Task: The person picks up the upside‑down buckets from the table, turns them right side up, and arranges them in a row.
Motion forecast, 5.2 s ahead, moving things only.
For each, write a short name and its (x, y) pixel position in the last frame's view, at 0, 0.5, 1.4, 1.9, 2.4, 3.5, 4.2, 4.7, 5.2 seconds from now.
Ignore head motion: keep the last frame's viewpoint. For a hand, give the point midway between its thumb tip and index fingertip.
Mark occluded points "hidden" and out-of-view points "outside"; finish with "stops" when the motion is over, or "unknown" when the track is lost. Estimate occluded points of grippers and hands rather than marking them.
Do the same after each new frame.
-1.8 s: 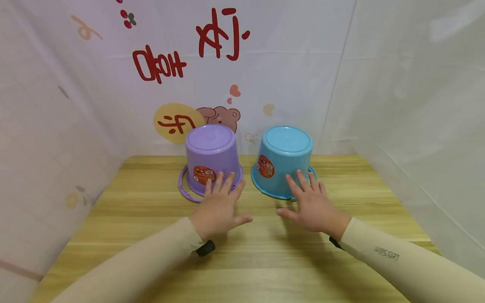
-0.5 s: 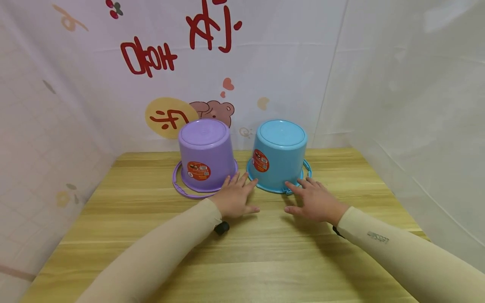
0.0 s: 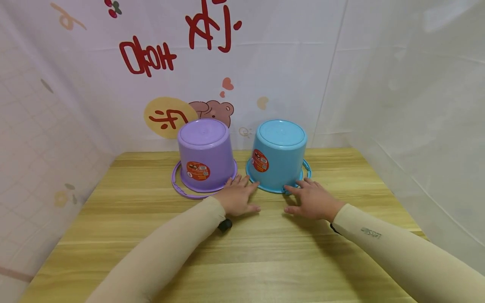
blue plastic bucket: (278, 156) (278, 156) (277, 159) (278, 158) (279, 157) (283, 147) (284, 141) (284, 147) (281, 160)
right hand: (286, 199) (286, 201) (288, 203) (289, 204) (289, 202) (294, 184) (297, 169) (300, 162) (307, 156)

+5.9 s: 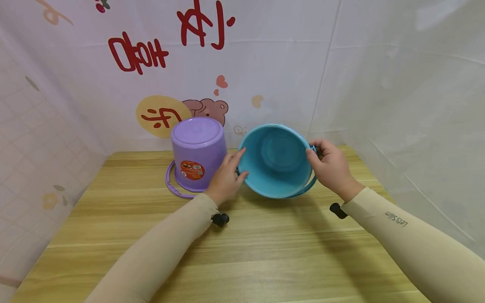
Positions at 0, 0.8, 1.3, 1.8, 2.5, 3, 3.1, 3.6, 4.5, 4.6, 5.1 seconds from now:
blue plastic bucket: (276, 160) (276, 157) (276, 156) (275, 153) (276, 150) (277, 149) (277, 149) (275, 147) (272, 147) stops
left hand: (248, 159) (246, 152) (243, 146) (243, 142) (253, 154) (254, 152) (255, 151) (254, 148) (254, 143) stops
right hand: (309, 149) (307, 145) (308, 145) (308, 142) (304, 146) (306, 148) (306, 147) (305, 146) (295, 146) (294, 145) (294, 142)

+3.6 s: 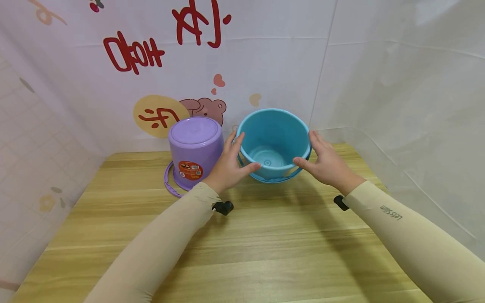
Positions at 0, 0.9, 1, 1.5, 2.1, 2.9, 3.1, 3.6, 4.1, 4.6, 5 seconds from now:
left hand: (252, 147) (252, 142) (252, 140) (252, 138) (251, 136) stops
right hand: (303, 144) (294, 144) (293, 144) (292, 141) (290, 138) (288, 137) (288, 136) (288, 135) (287, 136) (290, 136) (280, 147)

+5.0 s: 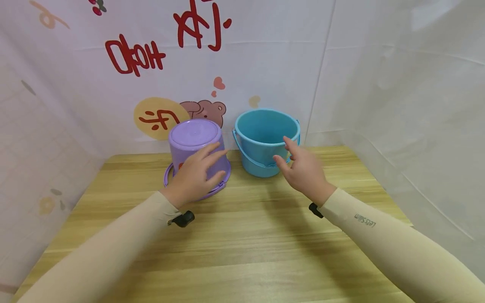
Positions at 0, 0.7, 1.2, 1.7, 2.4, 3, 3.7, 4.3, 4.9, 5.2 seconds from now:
left hand: (226, 161) (187, 187) (182, 194) (184, 197) stops
right hand: (280, 148) (234, 179) (222, 188) (218, 191) stops

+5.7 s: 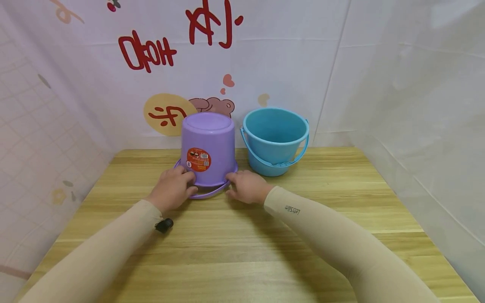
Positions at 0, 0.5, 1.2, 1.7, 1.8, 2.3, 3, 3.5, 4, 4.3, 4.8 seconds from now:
purple plastic bucket: (208, 150) (208, 146) (208, 143) (208, 139) (207, 138) (208, 137) (207, 146) (202, 162) (200, 162) (200, 161) (198, 159)
left hand: (195, 189) (194, 181) (192, 174) (189, 167) (188, 166) (188, 158) (189, 148) (183, 147) (173, 153) (169, 152) (165, 149)
right hand: (227, 186) (226, 181) (224, 177) (221, 170) (221, 169) (220, 165) (214, 162) (214, 163) (221, 157) (225, 153) (227, 147)

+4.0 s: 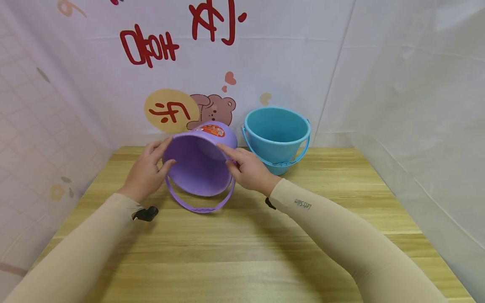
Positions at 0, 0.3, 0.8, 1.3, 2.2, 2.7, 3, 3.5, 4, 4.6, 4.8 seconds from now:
purple plastic bucket: (201, 159) (200, 158) (199, 155) (199, 154) (200, 153) (200, 151) (200, 150) (201, 149) (202, 147) stops
left hand: (173, 149) (170, 148) (165, 145) (163, 140) (164, 134) (168, 133) (166, 132) (171, 133) (175, 132) (177, 141) (179, 140)
right hand: (222, 154) (226, 149) (229, 144) (231, 140) (231, 140) (231, 138) (229, 139) (228, 145) stops

